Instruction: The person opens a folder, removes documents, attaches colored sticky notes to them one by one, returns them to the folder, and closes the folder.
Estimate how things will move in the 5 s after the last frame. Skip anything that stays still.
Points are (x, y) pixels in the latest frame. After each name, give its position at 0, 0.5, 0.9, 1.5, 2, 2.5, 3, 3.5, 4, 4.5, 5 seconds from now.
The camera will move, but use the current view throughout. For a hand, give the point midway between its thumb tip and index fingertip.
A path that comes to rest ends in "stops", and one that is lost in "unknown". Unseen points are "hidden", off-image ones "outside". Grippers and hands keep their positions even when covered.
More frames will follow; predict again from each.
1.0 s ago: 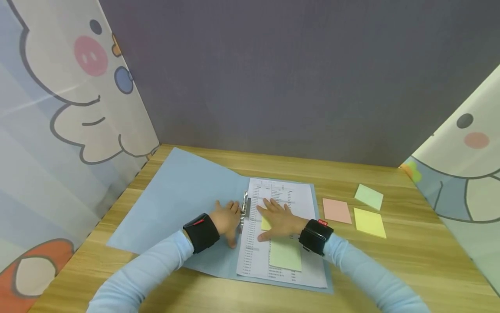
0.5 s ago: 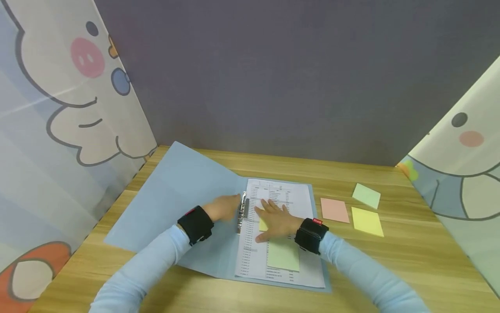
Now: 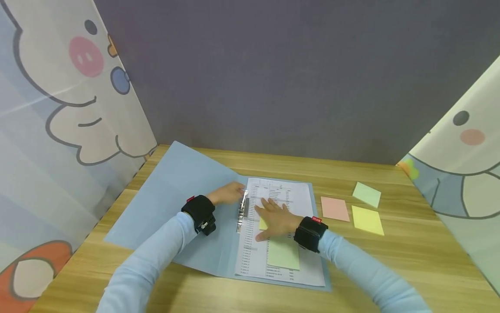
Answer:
left hand: (243, 196) (242, 209) (239, 219) (239, 222) (242, 213) (243, 219) (242, 218) (242, 218) (238, 223) (169, 217) (128, 208)

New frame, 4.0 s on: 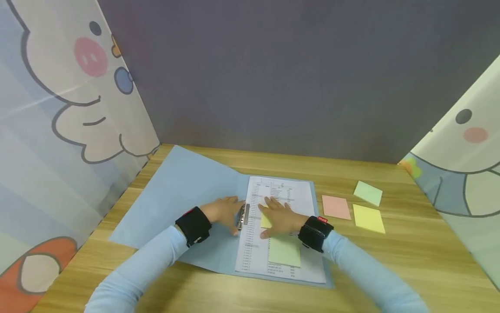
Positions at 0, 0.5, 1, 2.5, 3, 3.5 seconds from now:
light blue folder: (223, 219) (223, 219) (222, 218) (270, 211) (274, 223) (272, 224)
left hand: (240, 221) (172, 214) (131, 206) (255, 206) (264, 232) unknown
right hand: (260, 224) (302, 242) (307, 244) (299, 242) (328, 225) unknown

